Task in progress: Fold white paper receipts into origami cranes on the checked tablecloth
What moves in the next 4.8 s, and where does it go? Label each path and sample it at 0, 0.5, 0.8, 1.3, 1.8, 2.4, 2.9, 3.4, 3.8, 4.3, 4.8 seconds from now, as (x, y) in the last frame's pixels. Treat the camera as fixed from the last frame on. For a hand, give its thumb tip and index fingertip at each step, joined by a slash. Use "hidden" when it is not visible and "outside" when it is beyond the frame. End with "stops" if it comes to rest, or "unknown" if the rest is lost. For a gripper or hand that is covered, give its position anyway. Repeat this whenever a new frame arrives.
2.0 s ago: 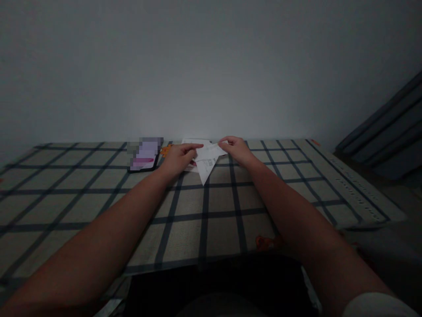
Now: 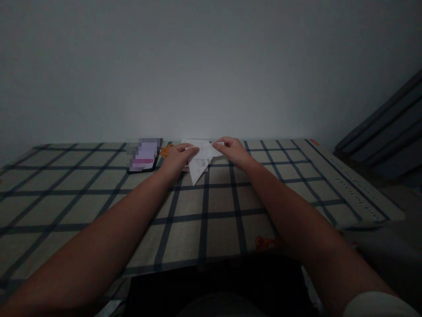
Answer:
white printed paper receipt: (200, 160) (202, 161) (204, 158) (204, 153) (203, 157) (204, 163) (202, 166) (201, 170) (201, 171) (201, 167) (201, 164)
left hand: (200, 150)/(200, 152) (199, 151)/(199, 151) (194, 148)/(195, 147) (191, 143)/(196, 140) (203, 151)/(201, 155) (206, 153)/(205, 156) (202, 152)/(208, 154) (204, 155)/(209, 156) (205, 157)/(208, 159) (205, 154)/(205, 161) (204, 152)/(203, 157)
right hand: (212, 146)/(212, 148) (212, 147)/(213, 150) (216, 143)/(217, 145) (219, 140)/(220, 143) (212, 149)/(212, 140) (209, 152)/(207, 151) (207, 155)/(209, 156) (206, 153)/(205, 155) (205, 153)/(206, 154) (206, 149)/(212, 155) (206, 148)/(214, 154)

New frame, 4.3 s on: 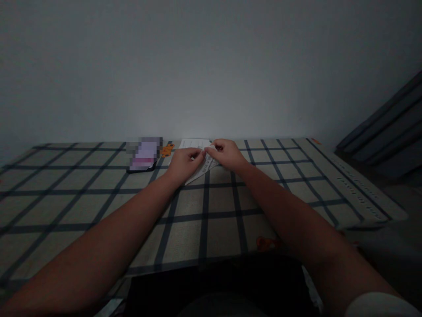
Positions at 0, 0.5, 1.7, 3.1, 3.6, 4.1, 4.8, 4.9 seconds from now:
white printed paper receipt: (202, 166) (202, 164) (200, 164) (197, 168) (196, 172) (193, 173) stops

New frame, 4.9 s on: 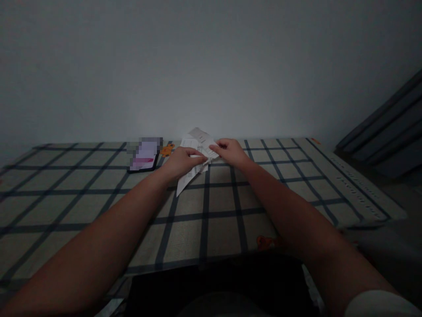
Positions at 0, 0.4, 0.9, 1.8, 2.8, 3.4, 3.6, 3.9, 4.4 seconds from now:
white printed paper receipt: (192, 171) (193, 168) (195, 162) (197, 164) (202, 144) (211, 138) (206, 143) (206, 142) (200, 141)
narrow white paper strip: (203, 137) (221, 132) (224, 146) (224, 157) stops
left hand: (206, 159)/(205, 161) (206, 156)/(203, 158) (202, 147)/(202, 151) (199, 143)/(199, 149) (206, 149)/(201, 152) (204, 148)/(203, 147) (200, 145)/(201, 143) (197, 146)/(199, 140) (191, 146)/(193, 140)
right hand: (210, 147)/(215, 154) (223, 138)/(226, 146) (228, 149)/(230, 136) (215, 141)/(217, 150) (204, 156)/(207, 142) (219, 136)/(217, 139) (214, 141)/(215, 145) (217, 144)/(220, 125) (211, 156)/(209, 152)

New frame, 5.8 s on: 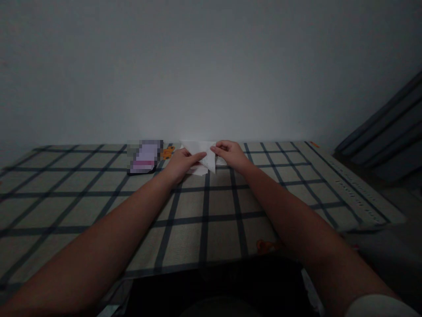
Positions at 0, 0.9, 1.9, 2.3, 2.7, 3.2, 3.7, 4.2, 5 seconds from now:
left hand: (206, 154)/(206, 150) (206, 154)/(206, 153) (201, 148)/(201, 153) (197, 144)/(197, 149) (195, 142)/(193, 146) (191, 140)/(188, 140) (186, 139)/(184, 137) (180, 137)/(182, 139) (204, 153)/(197, 159)
right hand: (210, 148)/(214, 152) (213, 145)/(214, 150) (216, 142)/(218, 147) (216, 143)/(217, 148) (215, 144)/(216, 148) (214, 145)/(215, 151) (214, 145)/(215, 151) (213, 146)/(215, 152) (218, 139)/(215, 149)

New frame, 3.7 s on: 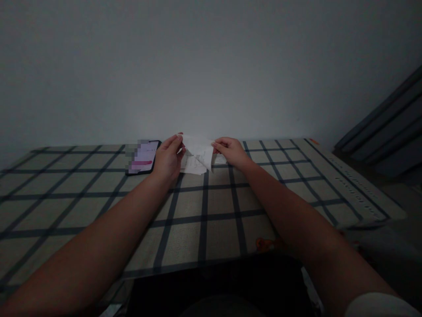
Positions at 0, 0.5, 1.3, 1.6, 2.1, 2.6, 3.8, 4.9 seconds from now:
white printed paper receipt: (199, 149) (199, 151) (201, 147) (202, 146) (206, 142) (208, 141) (204, 149) (208, 160)
left hand: (183, 137)/(181, 136) (177, 136)/(180, 138) (201, 152)/(195, 157) (202, 151)/(199, 156) (203, 150)/(203, 157) (206, 155)/(207, 161) (200, 150)/(202, 153) (203, 157)/(203, 161)
right hand: (211, 144)/(213, 150) (211, 145)/(213, 151) (215, 137)/(213, 148) (210, 146)/(212, 152) (213, 141)/(215, 147) (216, 139)/(218, 146) (211, 144)/(212, 148) (206, 152)/(208, 151)

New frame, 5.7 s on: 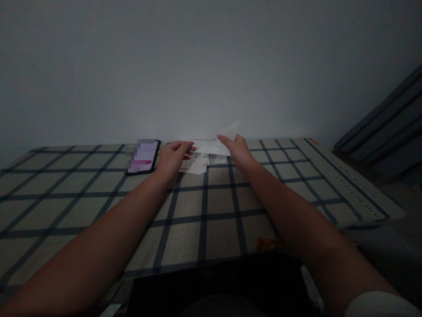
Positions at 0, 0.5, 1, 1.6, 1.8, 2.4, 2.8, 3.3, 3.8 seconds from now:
white printed paper receipt: (214, 146) (209, 157) (209, 158) (208, 160) (210, 158) (200, 143) (207, 146) (203, 148) (199, 145)
left hand: (193, 144)/(195, 146) (203, 154)/(202, 156) (204, 153)/(204, 155) (204, 156)/(203, 159) (204, 156)/(203, 160) (193, 142)/(193, 144) (205, 150)/(207, 153) (203, 151)/(204, 152) (195, 146)/(197, 142)
right hand: (217, 136)/(218, 136) (207, 149)/(208, 150) (206, 150)/(206, 144) (210, 148)/(209, 148) (219, 138)/(219, 140) (210, 146)/(211, 151) (207, 148)/(212, 153) (208, 148)/(213, 154) (216, 145)/(215, 140)

